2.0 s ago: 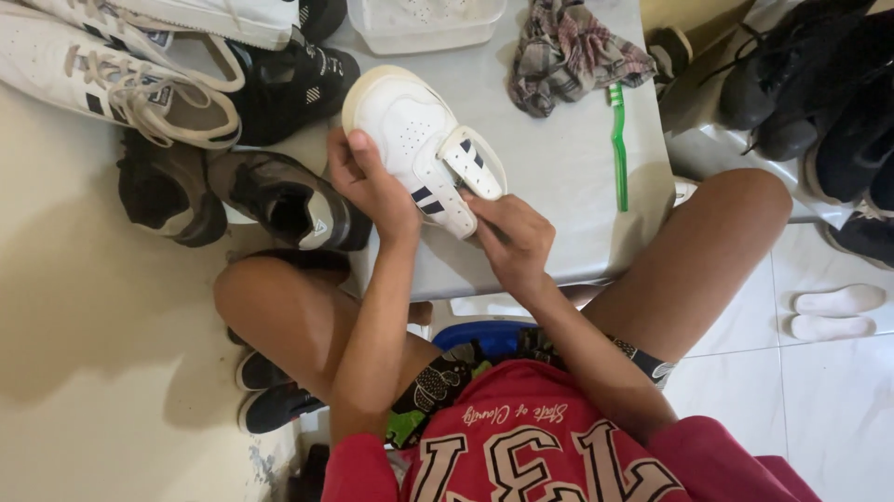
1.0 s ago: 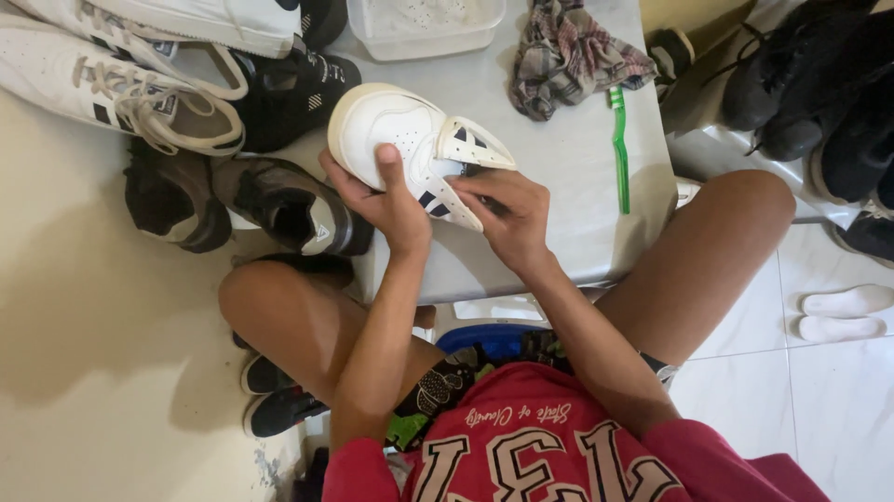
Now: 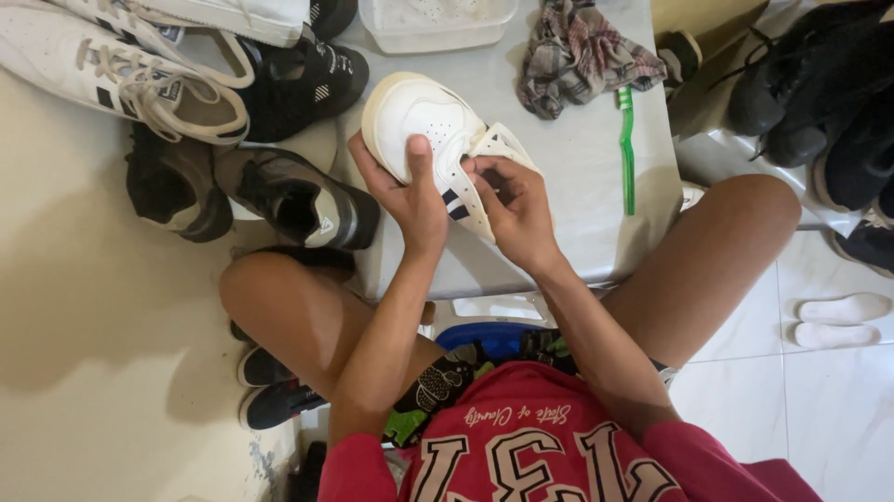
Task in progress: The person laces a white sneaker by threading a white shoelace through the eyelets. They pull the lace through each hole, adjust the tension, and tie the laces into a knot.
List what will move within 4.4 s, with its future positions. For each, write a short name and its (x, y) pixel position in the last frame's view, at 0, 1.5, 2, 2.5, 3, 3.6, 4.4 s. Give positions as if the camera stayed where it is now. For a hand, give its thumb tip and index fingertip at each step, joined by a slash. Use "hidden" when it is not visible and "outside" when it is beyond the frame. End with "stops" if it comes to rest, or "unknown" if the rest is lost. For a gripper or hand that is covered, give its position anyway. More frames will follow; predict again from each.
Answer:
left hand: (421, 129)/(386, 113) (430, 150)/(391, 121) (424, 145)/(388, 118) (428, 148)/(392, 118) (437, 164)/(397, 120) (424, 159)/(390, 122) (431, 164)/(391, 124)
right hand: (471, 172)/(463, 165) (473, 172)/(468, 174) (471, 179)/(465, 176) (470, 168)/(462, 169) (473, 181)/(461, 179) (471, 176)/(456, 190) (467, 174)/(458, 181)

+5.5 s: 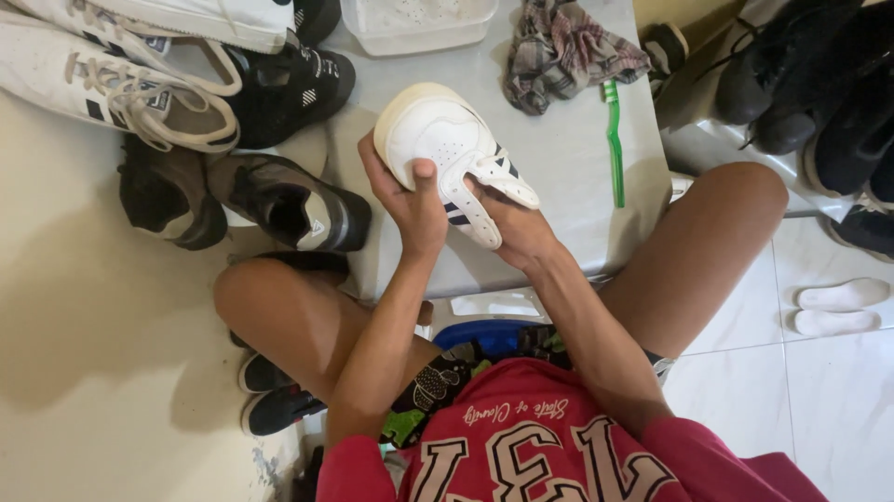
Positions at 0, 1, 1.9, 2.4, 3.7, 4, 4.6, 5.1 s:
white sneaker with navy stripes: (451, 159) (476, 164) (464, 170) (456, 169) (456, 169) (460, 164) (476, 156) (476, 156)
white shoelace: hidden (509, 136) (504, 135) (483, 125) (426, 140) (454, 125) (447, 129) (437, 132)
left hand: (430, 167)/(392, 122) (452, 111)/(449, 100) (433, 114)/(430, 120) (426, 120)/(416, 109) (391, 115)/(393, 115) (436, 137)/(433, 128) (419, 119)/(425, 122) (392, 121)/(402, 120)
right hand: (449, 164)/(438, 174) (488, 169)/(485, 142) (465, 178)/(470, 148) (507, 135)/(495, 109) (474, 159)/(493, 124) (485, 135)/(485, 122) (498, 140)/(500, 133) (503, 129)/(501, 124)

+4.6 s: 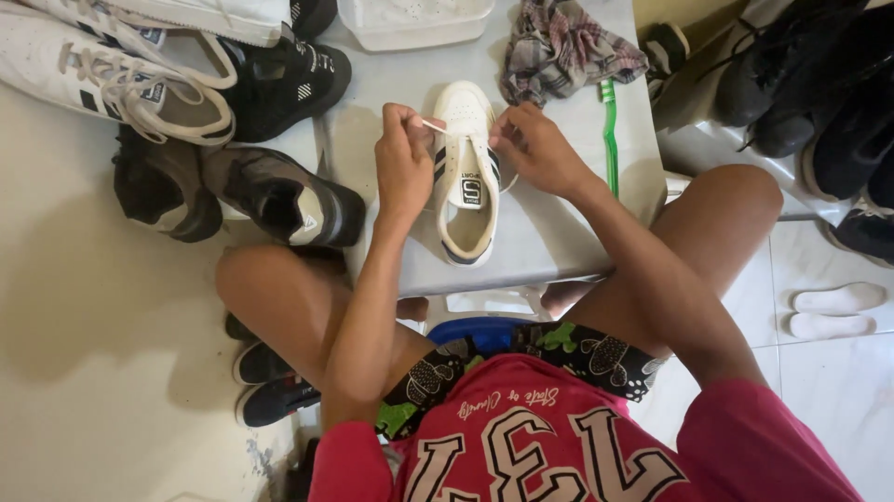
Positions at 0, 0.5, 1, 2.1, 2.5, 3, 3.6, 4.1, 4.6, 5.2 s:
white sneaker with navy stripes: (467, 170) (467, 170) (467, 170) (467, 170) (467, 170) (455, 150) (453, 145) (461, 141) stops
white shoelace: (440, 128) (430, 131) (443, 112) (420, 112) (450, 114) (456, 108) (431, 106) (417, 110) (404, 111) (398, 104)
left hand: (411, 118)/(418, 120) (385, 119)/(395, 118) (377, 104)/(385, 117) (242, 124)/(269, 124) (406, 125)/(421, 119) (425, 112)/(427, 120) (424, 108)/(426, 116) (390, 99)/(397, 111) (369, 100)/(375, 105) (364, 92)/(384, 99)
right hand: (491, 140)/(494, 133) (496, 129)/(495, 124) (515, 120)/(521, 153) (583, 72)/(556, 82) (461, 157)/(489, 123) (471, 153)/(486, 129) (480, 148)/(492, 134) (494, 148)/(506, 131) (495, 149)/(509, 132) (503, 146)/(515, 129)

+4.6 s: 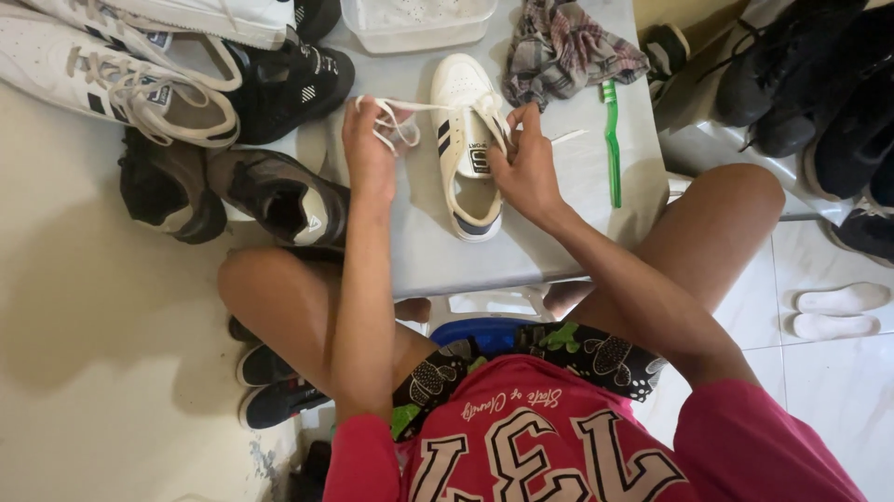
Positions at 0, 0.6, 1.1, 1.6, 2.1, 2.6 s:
white shoelace: (408, 112) (403, 104) (388, 104) (447, 101) (436, 111) (435, 115)
left hand: (373, 101)/(379, 106) (370, 92)/(389, 99) (351, 96)/(366, 114) (468, 160)/(432, 119) (480, 161)/(440, 140) (309, 115)/(298, 132)
right hand: (498, 149)/(512, 132) (506, 146)/(518, 130) (506, 142)/(518, 130) (502, 141)/(512, 129) (474, 148)/(496, 138) (630, 71)/(614, 38)

